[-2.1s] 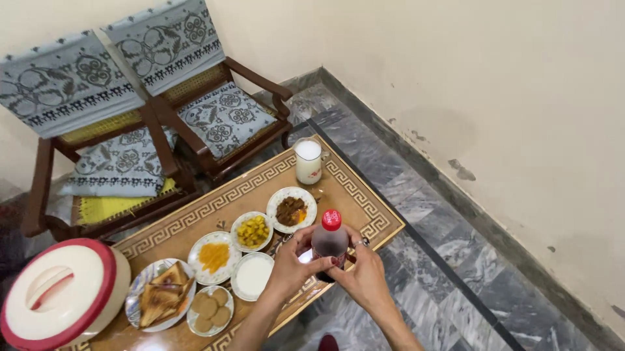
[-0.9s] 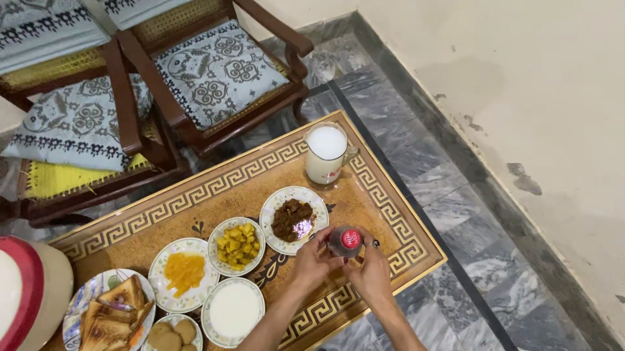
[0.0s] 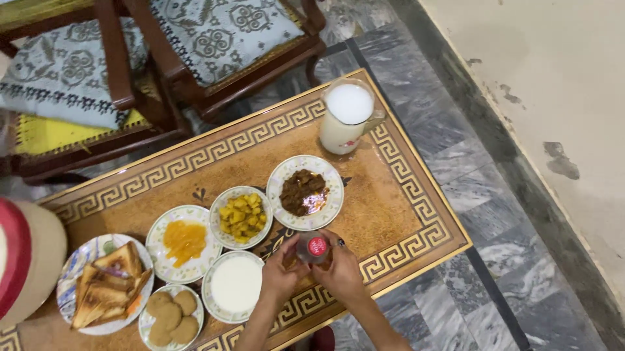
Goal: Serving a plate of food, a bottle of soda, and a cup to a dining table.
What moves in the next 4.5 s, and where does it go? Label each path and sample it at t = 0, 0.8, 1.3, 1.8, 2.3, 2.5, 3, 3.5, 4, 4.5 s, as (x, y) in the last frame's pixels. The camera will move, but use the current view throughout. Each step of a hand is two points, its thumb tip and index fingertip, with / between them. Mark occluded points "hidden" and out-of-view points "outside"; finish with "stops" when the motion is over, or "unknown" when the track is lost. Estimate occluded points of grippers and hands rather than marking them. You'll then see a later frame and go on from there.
dark soda bottle with red cap: (312, 249) (270, 248) (264, 245) (264, 245) (264, 245) (264, 245) (264, 245) (264, 245) hidden hidden
left hand: (310, 267)/(300, 235) (273, 261)/(263, 233) (272, 278)/(259, 248) (268, 326)/(248, 282) outside/(215, 315) outside/(184, 334) outside outside outside unknown
right hand: (312, 263)/(323, 229) (275, 260)/(284, 223) (300, 272)/(307, 227) (313, 304)/(319, 252) (297, 335)/(295, 273) outside/(271, 290) outside outside outside outside

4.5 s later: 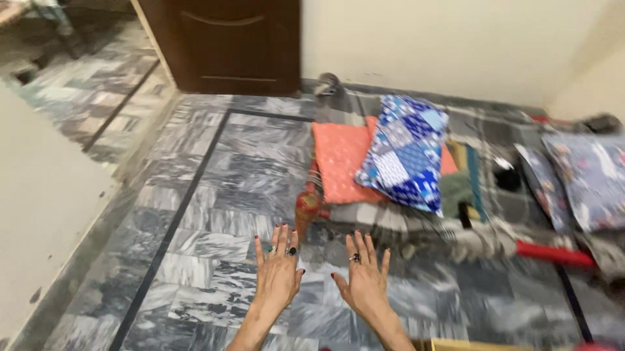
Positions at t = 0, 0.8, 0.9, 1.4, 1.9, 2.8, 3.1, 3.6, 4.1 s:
left hand: (301, 272)/(292, 231) (212, 202)/(195, 170) (197, 194)/(180, 164) (177, 148)/(158, 121) (183, 99)/(165, 78) (126, 67)/(106, 48) (113, 54)/(91, 37) (104, 33)/(81, 16) (76, 33)/(50, 19)
right hand: (335, 276)/(350, 234) (237, 194)/(240, 160) (226, 180)/(229, 149) (208, 136)/(209, 110) (203, 89)/(199, 66) (140, 50)/(134, 32) (127, 37)/(120, 20) (117, 17)/(107, 2) (90, 21)/(76, 9)

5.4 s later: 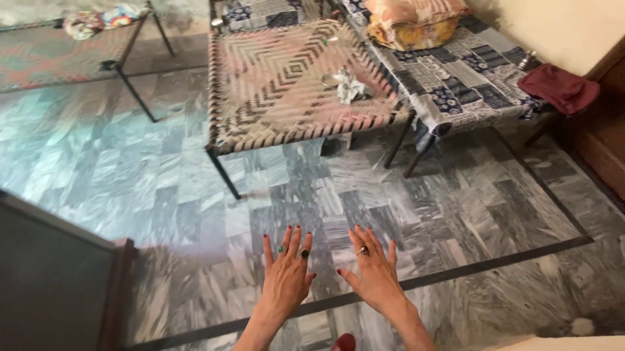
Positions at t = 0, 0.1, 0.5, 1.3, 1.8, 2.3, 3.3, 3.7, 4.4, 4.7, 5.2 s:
left hand: (312, 276)/(308, 232) (330, 257)/(326, 218) (377, 220)/(380, 184) (435, 133)/(444, 104) (500, 116)/(513, 92) (539, 101)/(549, 78) (553, 52)/(550, 38) (557, 51)/(540, 48) (519, 76)/(508, 76) (510, 80)/(501, 78) (521, 72)/(512, 68)
right hand: (340, 272)/(352, 229) (357, 256)/(369, 216) (400, 226)/(415, 195) (457, 141)/(481, 120) (518, 122)/(545, 103) (556, 104)/(581, 88) (571, 47)/(588, 34) (573, 48)/(580, 45) (527, 81)/(532, 74) (523, 83)/(526, 76) (525, 72)/(530, 65)

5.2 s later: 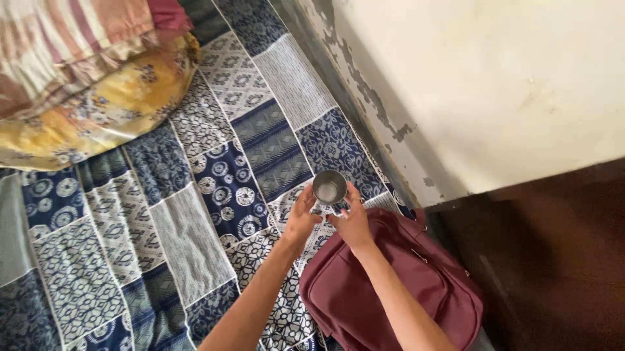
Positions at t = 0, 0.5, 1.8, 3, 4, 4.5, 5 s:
stainless steel cup: (330, 190) (265, 230) hidden hidden hidden hidden hidden
left hand: (318, 221)/(311, 186) (259, 266)/(249, 210) unknown
right hand: (328, 218)/(346, 183) (274, 247)/(293, 202) unknown

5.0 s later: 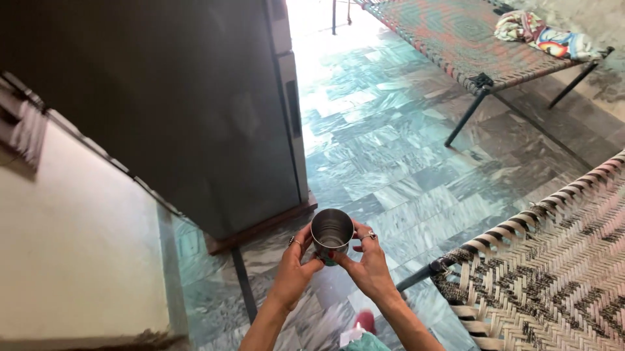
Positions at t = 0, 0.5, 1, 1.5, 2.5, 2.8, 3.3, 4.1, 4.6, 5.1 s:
stainless steel cup: (332, 234) (377, 155) (405, 112) (394, 61) (366, 7) outside outside outside outside outside
left hand: (323, 263)/(317, 222) (365, 177)/(364, 146) (395, 131)/(394, 107) (386, 78)/(385, 58) (366, 17)/(357, 7) (346, 8)/outside outside outside outside outside
right hand: (330, 254)/(345, 220) (376, 168)/(386, 144) (404, 121)/(415, 102) (394, 68)/(402, 52) (369, 11)/outside (350, 2)/outside outside outside outside outside

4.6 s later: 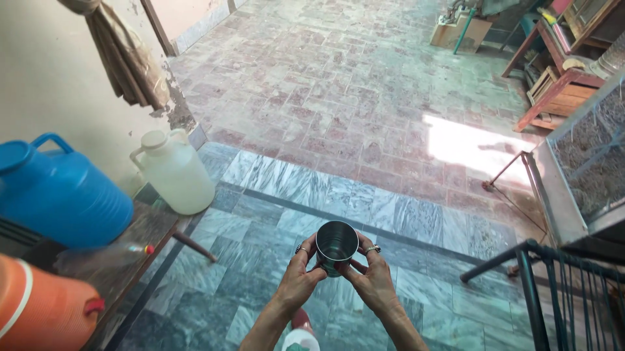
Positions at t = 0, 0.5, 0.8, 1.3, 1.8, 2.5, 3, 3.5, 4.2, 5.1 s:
stainless steel cup: (336, 246) (321, 162) (318, 128) (320, 82) (300, 49) (262, 23) (248, 4) outside outside outside
left hand: (323, 272)/(323, 233) (312, 179)/(310, 154) (313, 144)/(307, 125) (320, 91)/(312, 78) (299, 59)/(292, 49) (263, 29)/(254, 22) (251, 10)/(239, 4) outside outside outside
right hand: (336, 263)/(349, 232) (321, 174)/(331, 152) (319, 139)/(325, 121) (323, 90)/(326, 77) (302, 56)/(305, 44) (265, 28)/(265, 19) (252, 6)/(249, 0) outside outside outside

